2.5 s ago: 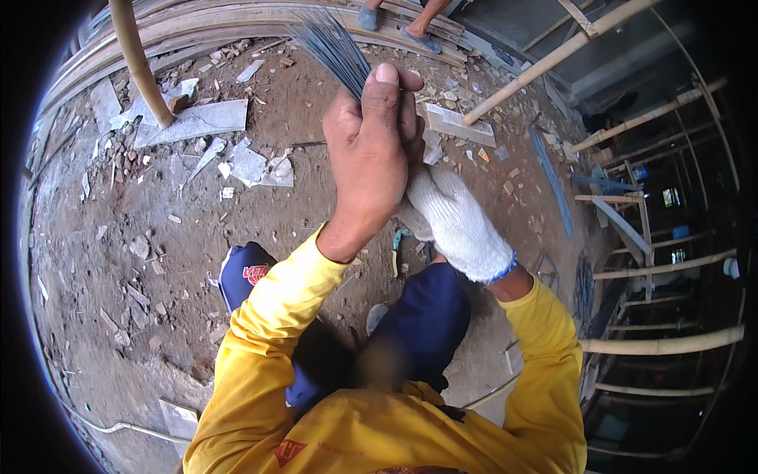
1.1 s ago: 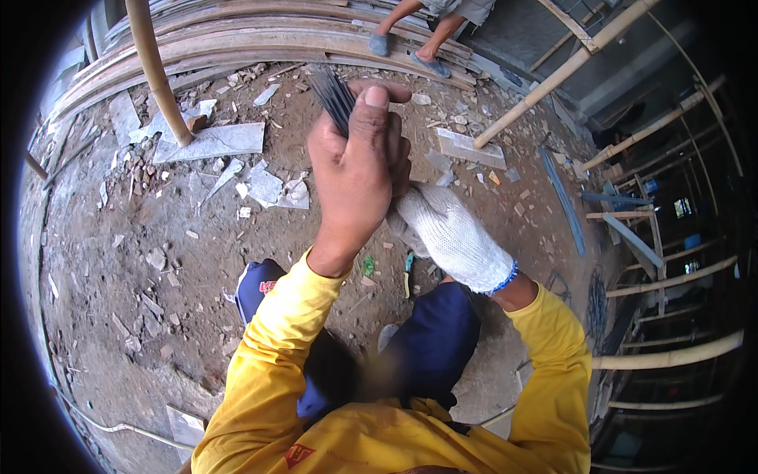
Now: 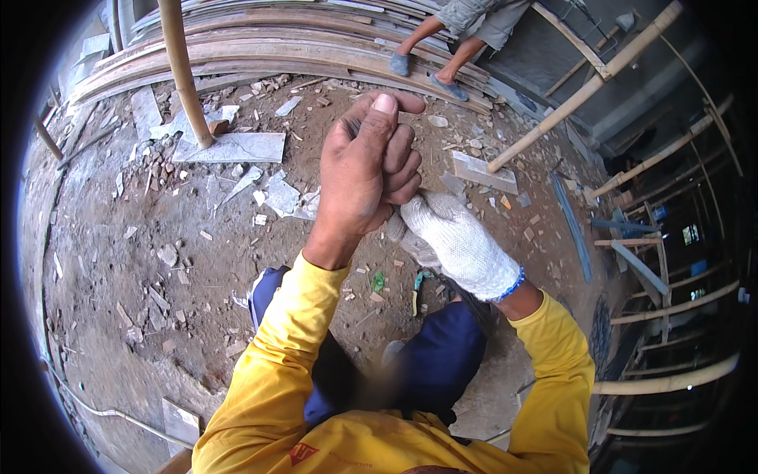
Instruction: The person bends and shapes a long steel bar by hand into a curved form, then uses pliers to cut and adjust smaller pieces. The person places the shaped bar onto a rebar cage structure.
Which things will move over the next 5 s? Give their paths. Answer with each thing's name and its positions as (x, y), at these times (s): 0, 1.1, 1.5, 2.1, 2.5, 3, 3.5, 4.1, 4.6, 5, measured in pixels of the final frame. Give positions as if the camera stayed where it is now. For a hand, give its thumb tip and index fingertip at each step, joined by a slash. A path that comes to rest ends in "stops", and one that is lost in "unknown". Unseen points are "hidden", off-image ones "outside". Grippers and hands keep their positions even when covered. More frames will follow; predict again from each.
bundle of thin dark steel tie wires: (400, 207) (445, 174) (436, 143) (447, 192) (435, 202) (442, 191) (451, 179) (454, 226) (456, 231) (426, 247)
left hand: (382, 92)/(419, 107) (440, 153)/(450, 151) (457, 149)/(457, 151) (395, 107)/(438, 119) (381, 99)/(414, 121) (327, 91)/(396, 88) (456, 172)/(470, 184) (435, 164)/(442, 178) (459, 219)/(472, 216) (395, 151)/(404, 168)
right hand: (409, 223)/(393, 196) (439, 191)/(430, 189) (442, 177)/(432, 167) (453, 206)/(440, 205) (439, 214)/(427, 210) (445, 208)/(432, 204) (451, 198)/(435, 192) (467, 284)/(473, 264) (450, 256)/(458, 240) (420, 270)/(426, 263)

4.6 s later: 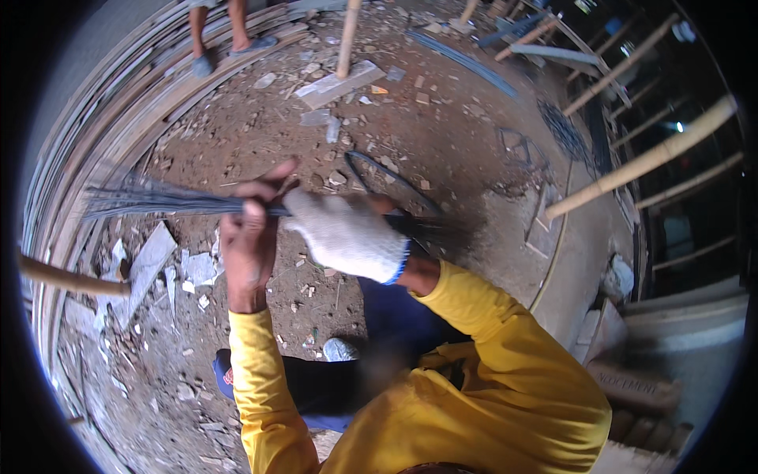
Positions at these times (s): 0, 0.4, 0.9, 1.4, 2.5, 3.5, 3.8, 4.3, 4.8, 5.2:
bundle of thin dark steel tie wires: (277, 209) (274, 242) (267, 239) (257, 241) (213, 251) (292, 234) (243, 268) (220, 262) (197, 294) (301, 305)
left hand: (252, 209)/(273, 184) (163, 214)/(183, 215) (135, 224)/(153, 222) (107, 257)/(125, 253) (86, 291)/(99, 286) (138, 266)/(146, 227) (183, 248)/(204, 229) (172, 246)/(195, 224) (106, 354)/(97, 260) (304, 439)/(330, 368)
right hand: (305, 225)/(295, 207) (296, 258)/(298, 245) (344, 246)/(338, 236) (349, 237)/(340, 221) (378, 204)/(359, 182) (386, 208)/(367, 179) (425, 190)/(407, 115) (343, 246)/(312, 204) (337, 222)/(336, 205) (355, 256)/(343, 246)

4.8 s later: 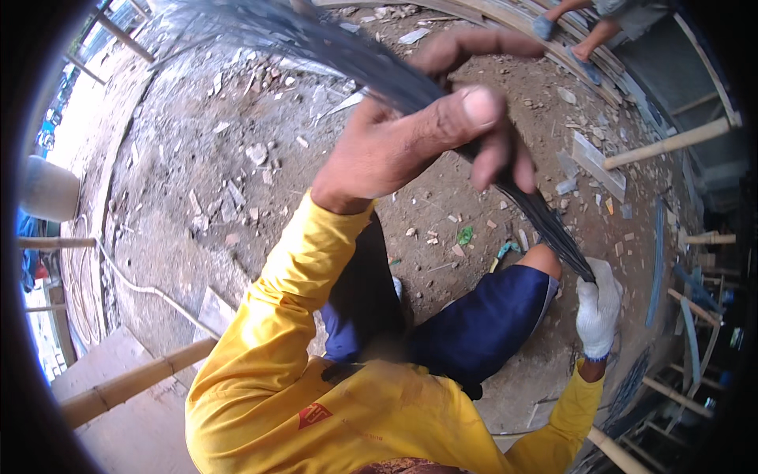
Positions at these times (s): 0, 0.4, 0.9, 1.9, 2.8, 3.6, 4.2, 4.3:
bundle of thin dark steel tie wires: (497, 178) (457, 255) (444, 253) (451, 263) (623, 141) (549, 164) (557, 197) (558, 197)
left hand: (490, 97)/(521, 48) (328, 323)/(406, 309) (416, 237)/(440, 205) (445, 330)/(461, 296) (458, 38)/(457, 59) (477, 176)/(463, 165) (474, 164)/(470, 159) (474, 163)/(469, 160)
right hand: (585, 277)/(582, 262) (531, 288)/(535, 274) (528, 292)/(536, 267) (520, 287)/(517, 274) (679, 178)/(670, 150) (584, 181)/(585, 161) (564, 211)/(562, 199) (563, 211)/(562, 200)

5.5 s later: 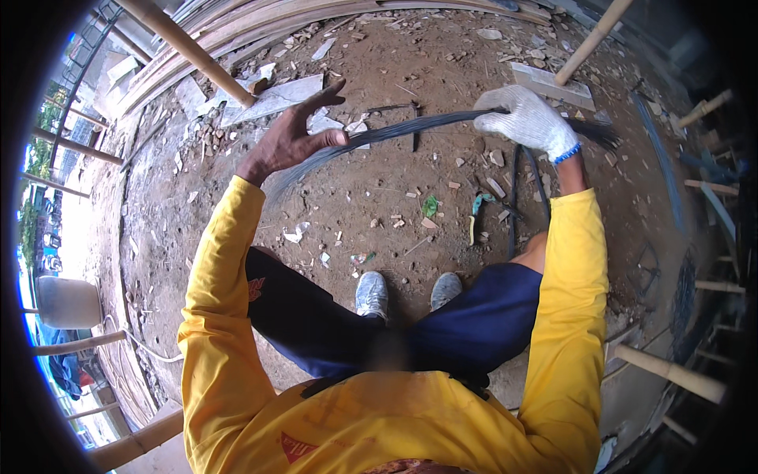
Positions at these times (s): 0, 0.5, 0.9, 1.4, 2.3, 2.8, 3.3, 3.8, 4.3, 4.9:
bundle of thin dark steel tie wires: (438, 120) (441, 109) (426, 113) (439, 98) (377, 39) (394, 23) (399, 76) (424, 109) (435, 113) (436, 86)
left hand: (344, 144)/(341, 83) (352, 140)/(347, 133) (346, 132)/(336, 132) (323, 123)/(321, 129) (240, 91)/(236, 106) (268, 100)/(259, 114) (283, 140)/(271, 120) (289, 93)/(309, 71) (169, 119)/(180, 100) (298, 146)/(294, 131)
right hand: (481, 123)/(482, 116) (480, 119)/(480, 113) (435, 127)/(423, 84) (457, 108)/(463, 94) (551, 111)/(542, 104) (541, 96)/(529, 100) (535, 107)/(529, 109) (517, 116)/(518, 115) (530, 120)/(530, 118) (548, 114)/(545, 112)

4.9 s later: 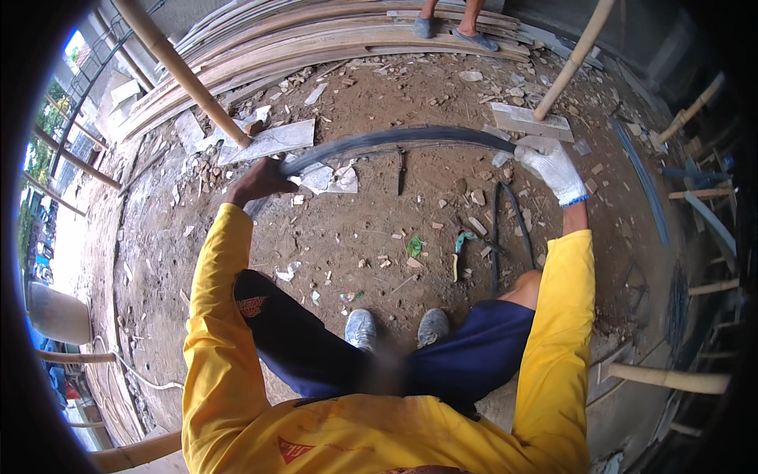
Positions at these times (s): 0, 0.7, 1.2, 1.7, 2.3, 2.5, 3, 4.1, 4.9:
bundle of thin dark steel tie wires: (415, 134) (397, 89) (376, 49) (380, 68) (390, 77) (384, 68) (396, 91) (394, 85) (386, 79)
left hand: (292, 190)/(287, 175) (271, 156)/(267, 173) (251, 137)/(270, 135) (230, 131)/(271, 148) (266, 147)/(276, 153) (275, 144)/(281, 153) (237, 131)/(290, 155) (256, 143)/(273, 140) (275, 137)/(274, 134)
right hand: (517, 153)/(515, 151) (507, 156)/(497, 149) (505, 134)/(485, 126) (525, 135)/(511, 138) (527, 141)/(516, 144) (524, 132)/(514, 144) (530, 139)/(515, 145) stops

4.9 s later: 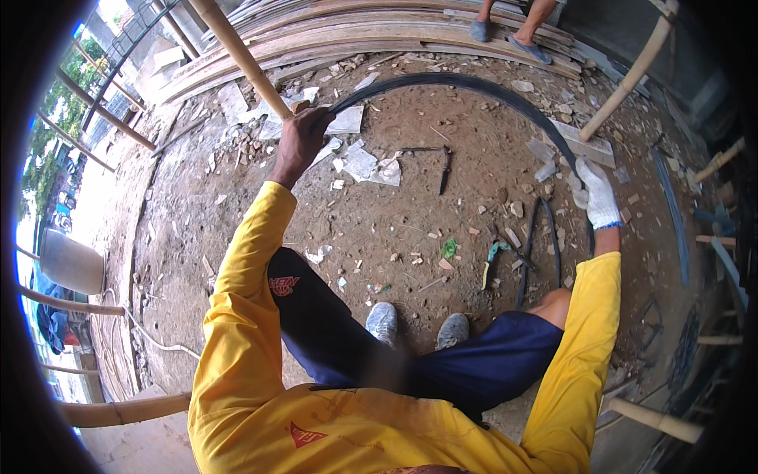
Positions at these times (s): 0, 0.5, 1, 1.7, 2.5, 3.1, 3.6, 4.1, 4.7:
bundle of thin dark steel tie wires: (450, 78) (456, 37) (450, 10) outside (523, 40) (551, 115) (563, 125) (566, 124) (547, 80)
left hand: (330, 118)/(328, 115) (355, 99)/(372, 114) (413, 106)/(419, 118) (464, 152)/(437, 98) (431, 171)/(433, 119) (417, 190)/(428, 159) (425, 212)/(438, 183) (425, 206)/(430, 190) (429, 196)/(432, 182)
right hand: (578, 159)/(567, 164) (537, 133)/(518, 130) (504, 113)/(487, 105) (483, 105)/(471, 99) (509, 94)/(496, 97) (548, 115)/(542, 112) (570, 106)/(558, 111) (581, 104)/(562, 110) (580, 108)/(545, 91)

